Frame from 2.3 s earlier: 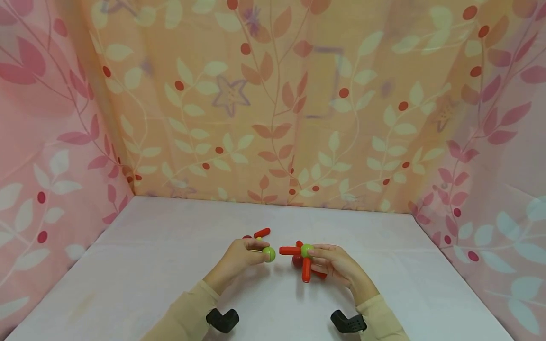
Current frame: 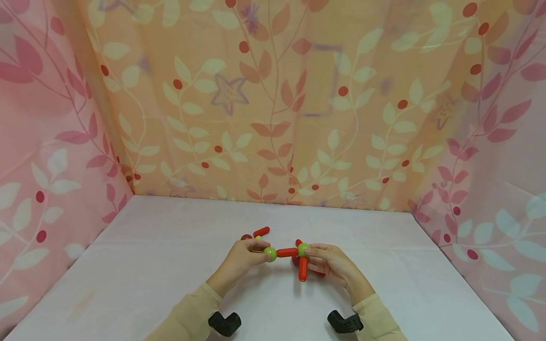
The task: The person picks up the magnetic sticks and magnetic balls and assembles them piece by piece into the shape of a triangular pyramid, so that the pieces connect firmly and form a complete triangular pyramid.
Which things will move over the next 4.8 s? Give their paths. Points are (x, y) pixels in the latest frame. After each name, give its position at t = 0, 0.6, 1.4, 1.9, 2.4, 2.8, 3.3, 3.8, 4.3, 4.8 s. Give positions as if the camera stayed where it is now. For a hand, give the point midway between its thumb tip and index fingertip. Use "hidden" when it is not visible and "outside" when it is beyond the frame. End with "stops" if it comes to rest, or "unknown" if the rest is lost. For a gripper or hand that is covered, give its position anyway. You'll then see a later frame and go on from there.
green ball with two red sticks: (302, 252) (302, 252) (301, 252) (301, 252) (300, 254) (300, 257) (300, 258) (301, 262) (303, 269) (303, 271)
right hand: (301, 250) (301, 250) (301, 251) (302, 251) (299, 251) (297, 253) (298, 254) (295, 259) (292, 262) (289, 265)

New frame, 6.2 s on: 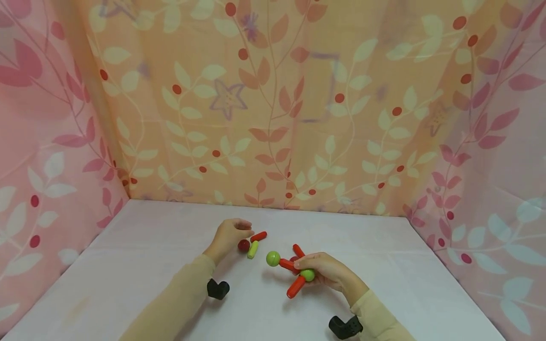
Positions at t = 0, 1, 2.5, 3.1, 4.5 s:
red magnetic stick: (259, 236) (259, 236) (255, 229) (255, 238) (255, 267)
left hand: (252, 231) (257, 233) (252, 232) (252, 240) (253, 269)

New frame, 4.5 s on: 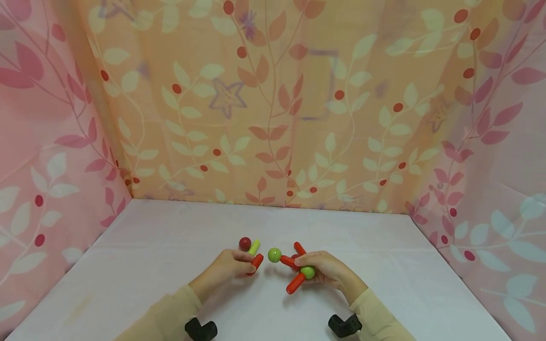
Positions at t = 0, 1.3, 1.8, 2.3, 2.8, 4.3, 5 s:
green ball with two red sticks: (306, 272) (305, 274) (304, 273) (303, 272) (301, 275) (299, 282) (298, 284)
red magnetic stick: (255, 264) (267, 275) (269, 274) (267, 273) (266, 271) stops
left hand: (254, 266) (268, 277) (269, 275) (268, 273) (266, 271) stops

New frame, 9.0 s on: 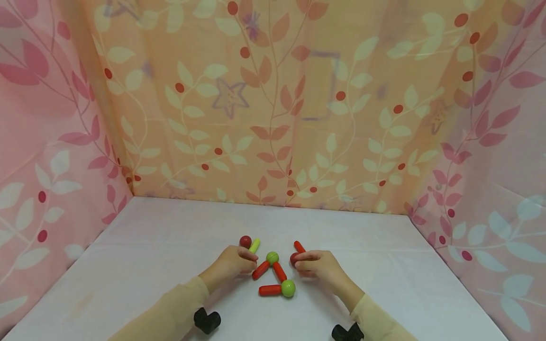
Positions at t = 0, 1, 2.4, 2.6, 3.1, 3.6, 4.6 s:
dark red magnetic ball: (246, 242) (246, 242) (245, 242) (243, 243) (241, 252) (241, 260) (249, 274)
left hand: (256, 265) (239, 239) (244, 241) (241, 242) (239, 251) (239, 260) (248, 275)
right hand: (294, 264) (301, 259) (280, 250) (275, 251) (270, 252) (269, 258) (274, 261)

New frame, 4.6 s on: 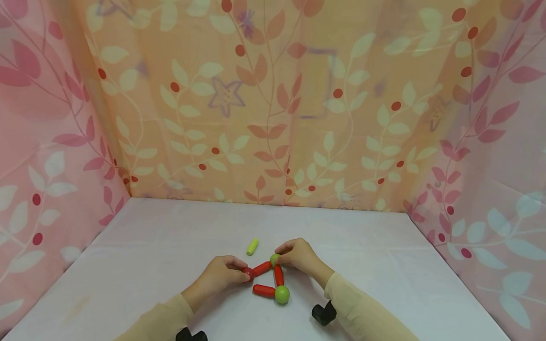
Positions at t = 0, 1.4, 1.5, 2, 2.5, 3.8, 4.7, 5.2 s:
right hand: (273, 260) (263, 270) (263, 270) (263, 269) (263, 268) (280, 270) (279, 283) (279, 282)

